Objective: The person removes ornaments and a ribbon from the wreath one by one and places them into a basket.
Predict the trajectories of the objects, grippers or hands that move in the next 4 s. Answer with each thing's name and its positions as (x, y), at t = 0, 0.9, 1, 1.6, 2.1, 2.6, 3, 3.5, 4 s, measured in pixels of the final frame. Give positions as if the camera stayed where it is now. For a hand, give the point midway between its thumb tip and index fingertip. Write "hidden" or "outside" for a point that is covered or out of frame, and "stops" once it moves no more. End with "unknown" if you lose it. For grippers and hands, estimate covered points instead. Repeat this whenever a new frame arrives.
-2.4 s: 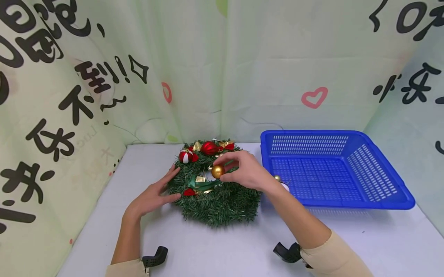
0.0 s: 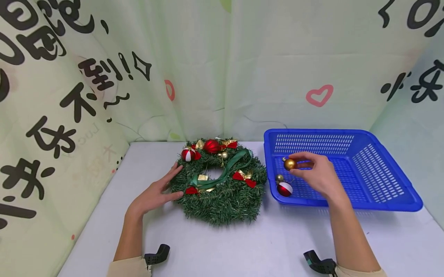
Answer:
gold ball ornament: (290, 164) (291, 173) (290, 176) (288, 178) stops
right hand: (293, 164) (294, 174) (294, 175) (294, 177) (294, 177) (294, 176) (293, 171) (292, 164) (284, 161)

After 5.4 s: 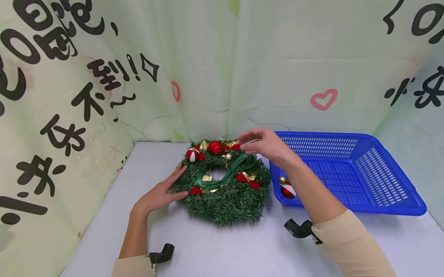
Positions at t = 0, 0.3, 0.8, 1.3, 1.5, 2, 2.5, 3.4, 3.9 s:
right hand: (245, 143) (238, 142) (231, 143) (232, 148) (231, 149) (230, 153) stops

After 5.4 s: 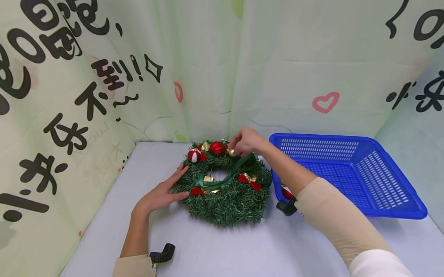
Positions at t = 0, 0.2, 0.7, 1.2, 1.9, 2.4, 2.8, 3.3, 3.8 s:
small pale gold ball ornament: (231, 152) (233, 152) (243, 152) (254, 156) (273, 165) (284, 172) (291, 178) (300, 188) (303, 191)
right hand: (237, 152) (239, 152) (248, 153) (259, 156) (277, 165) (288, 172) (295, 178) (302, 188) (306, 191)

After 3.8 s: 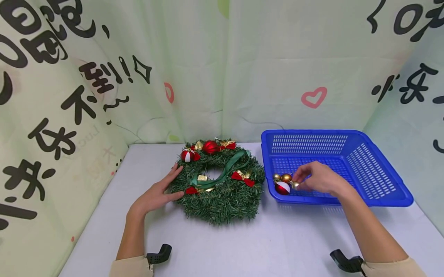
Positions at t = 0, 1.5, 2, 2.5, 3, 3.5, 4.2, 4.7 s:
right hand: (299, 185) (301, 186) (300, 183) (293, 177) (279, 167) (256, 155) (232, 148) (221, 143)

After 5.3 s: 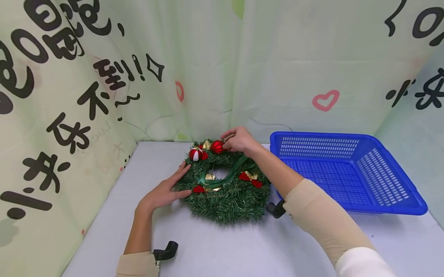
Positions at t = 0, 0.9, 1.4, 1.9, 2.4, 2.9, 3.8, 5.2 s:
red ribbed ball ornament: (218, 147) (217, 147) (218, 147) (217, 147) (218, 147) (223, 146) (232, 145) (246, 149)
right hand: (228, 143) (226, 143) (224, 146) (223, 147) (224, 146) (229, 146) (237, 145) (253, 148)

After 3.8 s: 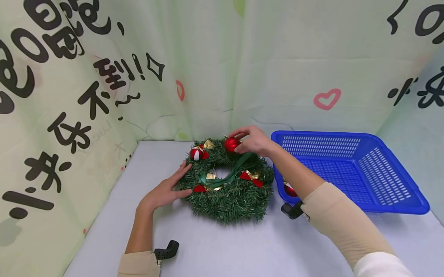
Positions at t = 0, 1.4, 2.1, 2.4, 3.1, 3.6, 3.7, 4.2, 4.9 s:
red ribbed ball ornament: (232, 145) (247, 148) (265, 148) (274, 149) (292, 152) (292, 158) (291, 159) (290, 162) (288, 165)
right hand: (238, 144) (254, 148) (272, 148) (281, 148) (298, 151) (297, 157) (296, 157) (294, 161) (295, 162)

